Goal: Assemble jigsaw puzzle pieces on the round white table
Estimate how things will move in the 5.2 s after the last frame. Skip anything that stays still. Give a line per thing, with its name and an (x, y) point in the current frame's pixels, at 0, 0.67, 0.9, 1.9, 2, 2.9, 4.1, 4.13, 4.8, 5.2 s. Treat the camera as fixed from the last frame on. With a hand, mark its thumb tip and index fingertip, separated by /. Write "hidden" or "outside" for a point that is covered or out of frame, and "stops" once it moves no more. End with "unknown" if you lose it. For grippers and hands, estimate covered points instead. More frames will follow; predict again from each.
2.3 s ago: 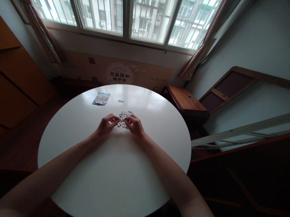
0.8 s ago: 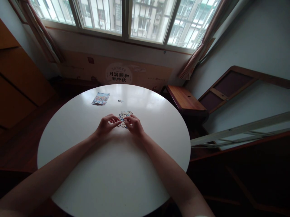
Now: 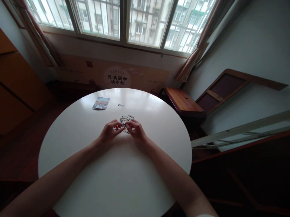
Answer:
left hand: (124, 128)/(123, 128) (124, 128)/(121, 128) (123, 127)/(120, 127) (122, 125)/(123, 121) stops

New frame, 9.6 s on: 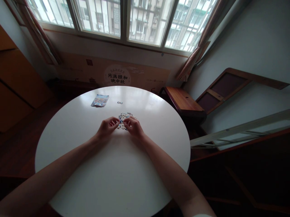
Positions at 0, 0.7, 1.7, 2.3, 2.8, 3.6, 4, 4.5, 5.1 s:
small blue jigsaw piece: (122, 122) (122, 122) (122, 122) (122, 122) (122, 122) (122, 122) (123, 122) (140, 115) (141, 116)
right hand: (124, 123)/(124, 124) (124, 123)/(124, 124) (124, 123)/(123, 124) (124, 123)/(123, 124) (124, 123)/(123, 124) (124, 123)/(123, 124) (124, 123)/(123, 124) (142, 116)/(141, 117) (142, 117)/(141, 117)

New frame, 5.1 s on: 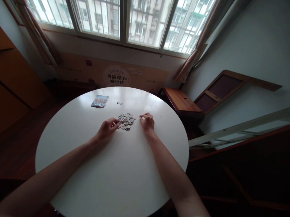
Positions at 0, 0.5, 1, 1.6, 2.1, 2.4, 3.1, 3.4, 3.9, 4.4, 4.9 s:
small blue jigsaw piece: (140, 116) hidden hidden hidden hidden hidden hidden (143, 104) stops
right hand: (141, 117)/(140, 117) (139, 117)/(141, 112) (137, 111)/(142, 107) (137, 107)/(142, 105) (138, 107)/(143, 104) (138, 107)/(143, 104) (139, 108)/(139, 104) (137, 112)/(135, 109) (134, 120)/(134, 119) stops

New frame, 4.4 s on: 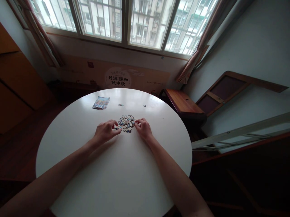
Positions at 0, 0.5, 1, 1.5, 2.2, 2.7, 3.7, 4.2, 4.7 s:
small dark jigsaw piece: hidden hidden (122, 127) (123, 126) (123, 125) (124, 124) (126, 123) stops
left hand: (121, 129)/(117, 127) (120, 130)/(117, 128) (123, 129)/(121, 124) (123, 130)/(122, 125) (122, 127)/(125, 123) (123, 126)/(122, 125) stops
right hand: (136, 123)/(134, 123) (136, 123)/(134, 123) (129, 124)/(126, 122) (124, 128)/(124, 123) (124, 127)/(124, 123) (125, 124)/(124, 125) stops

